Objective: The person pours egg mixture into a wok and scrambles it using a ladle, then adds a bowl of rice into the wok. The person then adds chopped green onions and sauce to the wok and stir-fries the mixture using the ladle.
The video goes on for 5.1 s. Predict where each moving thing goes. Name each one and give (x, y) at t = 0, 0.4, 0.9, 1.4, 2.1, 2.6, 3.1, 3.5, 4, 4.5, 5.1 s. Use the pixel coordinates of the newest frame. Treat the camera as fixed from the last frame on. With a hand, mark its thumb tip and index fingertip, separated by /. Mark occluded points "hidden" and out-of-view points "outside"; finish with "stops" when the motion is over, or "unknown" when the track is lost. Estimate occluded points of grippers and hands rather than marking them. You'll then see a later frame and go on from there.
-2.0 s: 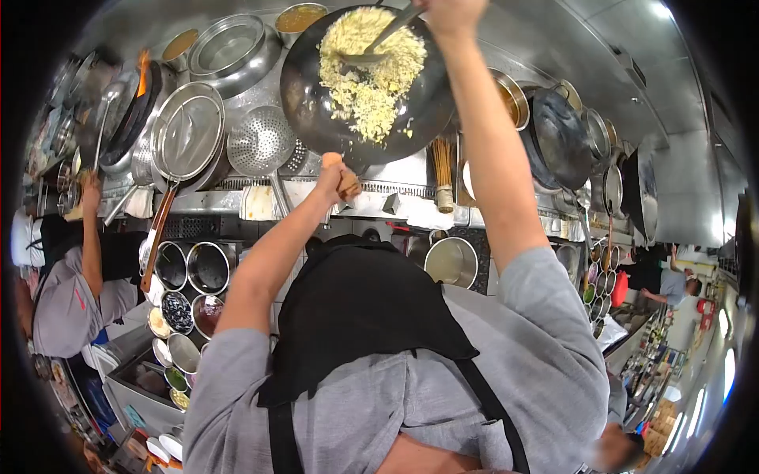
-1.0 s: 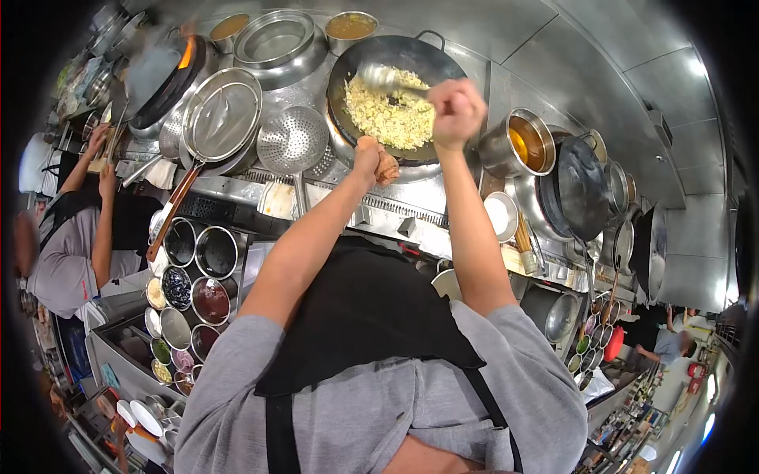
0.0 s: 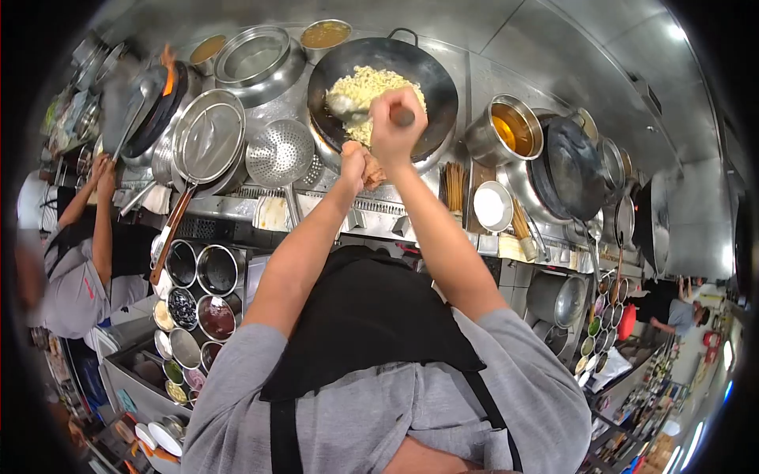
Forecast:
black wok: (383, 97) (375, 113) (374, 140) (377, 114) (379, 101) (374, 99) (378, 100) (378, 103) (374, 122) (380, 115) (373, 103)
long metal ladle with wooden grip: (368, 113) (427, 103) (422, 95) (418, 89) (414, 96) (373, 79) (401, 107) (416, 118) (401, 98) (401, 45) (438, 74)
folded orange cloth: (368, 166) (385, 180) (368, 227) (357, 184) (364, 164) (366, 164) (365, 165) (367, 165) (351, 212) (353, 202) (350, 179)
egg fried rice: (370, 95) (369, 121) (377, 101) (374, 100) (347, 117) (356, 117) (368, 110) (371, 107) (378, 90) (387, 92) (368, 109)
left hand: (369, 149)/(371, 150) (381, 159)/(383, 165) (368, 206)/(359, 211) (360, 176)/(347, 188) (364, 152)/(365, 154) (367, 154)/(366, 157) (367, 153)/(367, 156) (367, 152)/(365, 160) (356, 205)/(346, 215) (358, 195)/(346, 206) (355, 160)/(364, 171)
right hand: (381, 99)/(383, 109) (475, 59)/(475, 70) (457, 38)/(465, 48) (495, 34)/(501, 51) (503, 69)/(478, 82) (405, 75)/(398, 83) (436, 82)/(439, 97) (442, 63)/(451, 76) (422, 71)/(427, 84) outside (628, 136)/(566, 111)

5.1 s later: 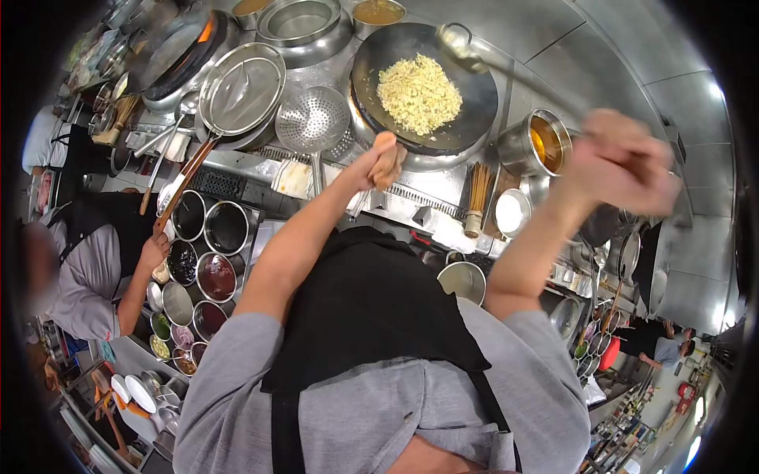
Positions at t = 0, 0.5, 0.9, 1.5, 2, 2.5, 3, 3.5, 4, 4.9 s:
long metal ladle with wooden grip: (525, 82) (433, 85) (440, 82) (424, 107) (496, 130) (480, 90) (493, 113) (468, 94) (476, 69) (442, 134)
folded orange cloth: (387, 159) (412, 140) (412, 140) (404, 146) (417, 166) (409, 163) (396, 149) (404, 146) stops
egg fried rice: (419, 94) (414, 99) (415, 103) (424, 87) (432, 117) (440, 108) (411, 92) (408, 93) (413, 89) (416, 96)
left hand: (396, 141)/(401, 154) (414, 157)/(405, 138) (407, 154)/(401, 139) (408, 128)/(413, 133) (416, 148)/(427, 154) (410, 143)/(407, 151) (401, 140)/(398, 149) (406, 137)/(407, 139) stops
right hand: (673, 186)/(630, 150) (485, 70)/(473, 84) (474, 51)/(471, 63) (449, 92)/(450, 107) (562, 97)/(567, 109) (519, 40)/(524, 49) (628, 102)/(604, 112) (564, 78)/(537, 84) (562, 84)/(535, 84) (447, 195)/(450, 187)

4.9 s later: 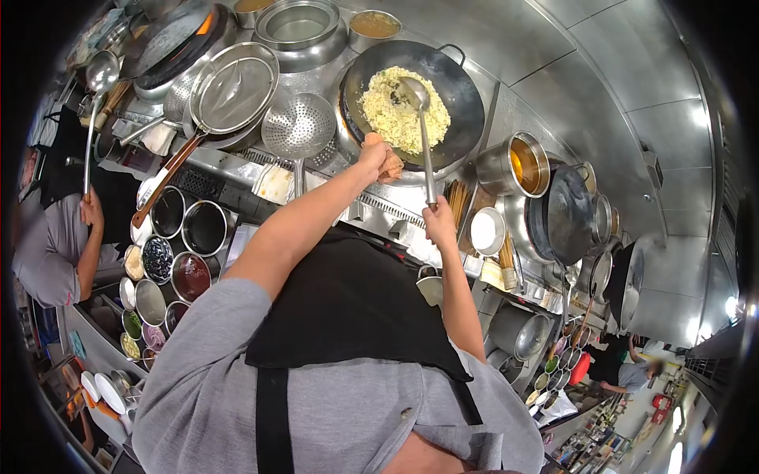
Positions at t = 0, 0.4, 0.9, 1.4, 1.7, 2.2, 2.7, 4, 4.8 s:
black wok: (413, 105) (413, 105) (412, 102) (406, 124) (426, 116) (415, 107) (416, 104) (420, 113) (407, 126)
long metal ladle with wooden grip: (426, 150) (427, 148) (424, 170) (462, 158) (456, 195) (438, 173) (485, 106) (474, 146) (495, 124)
folded orange cloth: (388, 160) (389, 161) (390, 163) (345, 202) (385, 177) (378, 164) (384, 161) (404, 172) (358, 203)
egg fried rice: (404, 111) (403, 110) (409, 100) (432, 93) (428, 118) (410, 110) (427, 110) (421, 125) (431, 90)
left hand: (390, 148)/(389, 148) (389, 150)/(388, 151) (392, 153)/(389, 156) (355, 190)/(346, 200) (394, 164)/(377, 170) (384, 152)/(383, 157) (389, 145)/(389, 150) (405, 157)/(408, 162) (364, 192)/(362, 200)
right hand: (426, 210)/(429, 203) (429, 204)/(432, 198) (444, 232)/(449, 222) (482, 232)/(488, 218) (490, 254)/(491, 245) (464, 224)/(464, 212) (586, 125)/(553, 129) (569, 126)/(546, 137) (582, 158)/(530, 142)

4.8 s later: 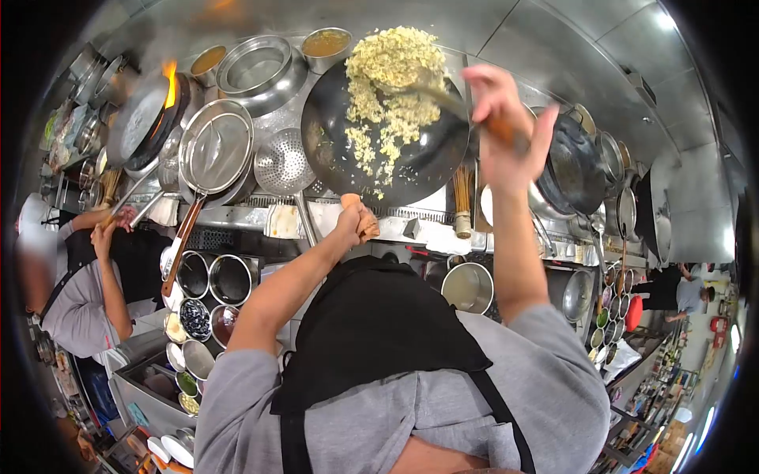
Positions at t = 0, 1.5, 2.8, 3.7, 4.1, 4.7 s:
black wok: (384, 130) (397, 108) (378, 106) stops
long metal ladle with wooden grip: (451, 103) (409, 166) (410, 153) (419, 159) (402, 169) (418, 173)
folded orange cloth: (362, 217) (361, 235) (382, 164) stops
egg fried rice: (394, 89) (398, 113) (364, 114) (376, 100) stops
left hand: (364, 205)/(364, 213) (372, 224)/(363, 218) (374, 147)/(372, 156) (380, 157)/(374, 160) (375, 154)/(375, 156) (382, 161)/(383, 161)
right hand: (538, 106)/(481, 110) (417, 269)/(416, 254) (411, 208)/(412, 202) (429, 202)/(437, 189) (423, 230)/(423, 222) (441, 227)/(446, 211)

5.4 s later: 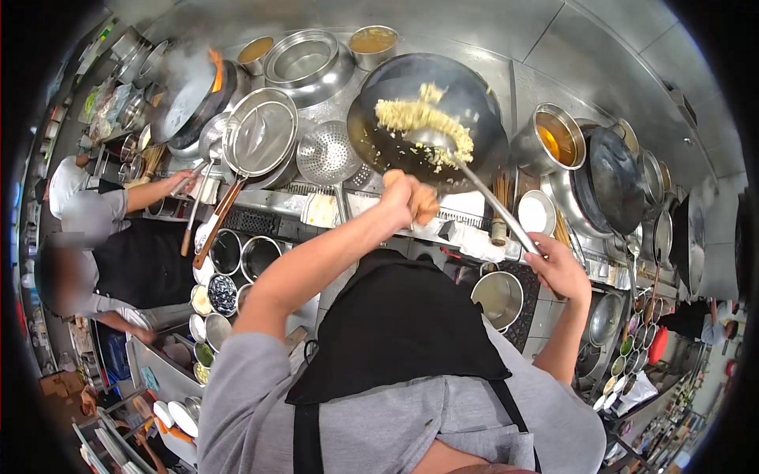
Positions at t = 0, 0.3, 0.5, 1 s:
long metal ladle with wooden grip: (484, 192) (478, 158) (496, 169) (449, 196)
folded orange cloth: (417, 198) (401, 205) (405, 193) (389, 195)
egg fried rice: (425, 122) (430, 90) (423, 121) (424, 143)
left hand: (422, 182)/(415, 187) (407, 197)/(408, 201) (408, 182)/(405, 185) (392, 186)/(392, 185)
right hand: (529, 257)/(524, 242) (492, 233)/(492, 222) (505, 226)/(500, 228) (466, 216)/(449, 214)

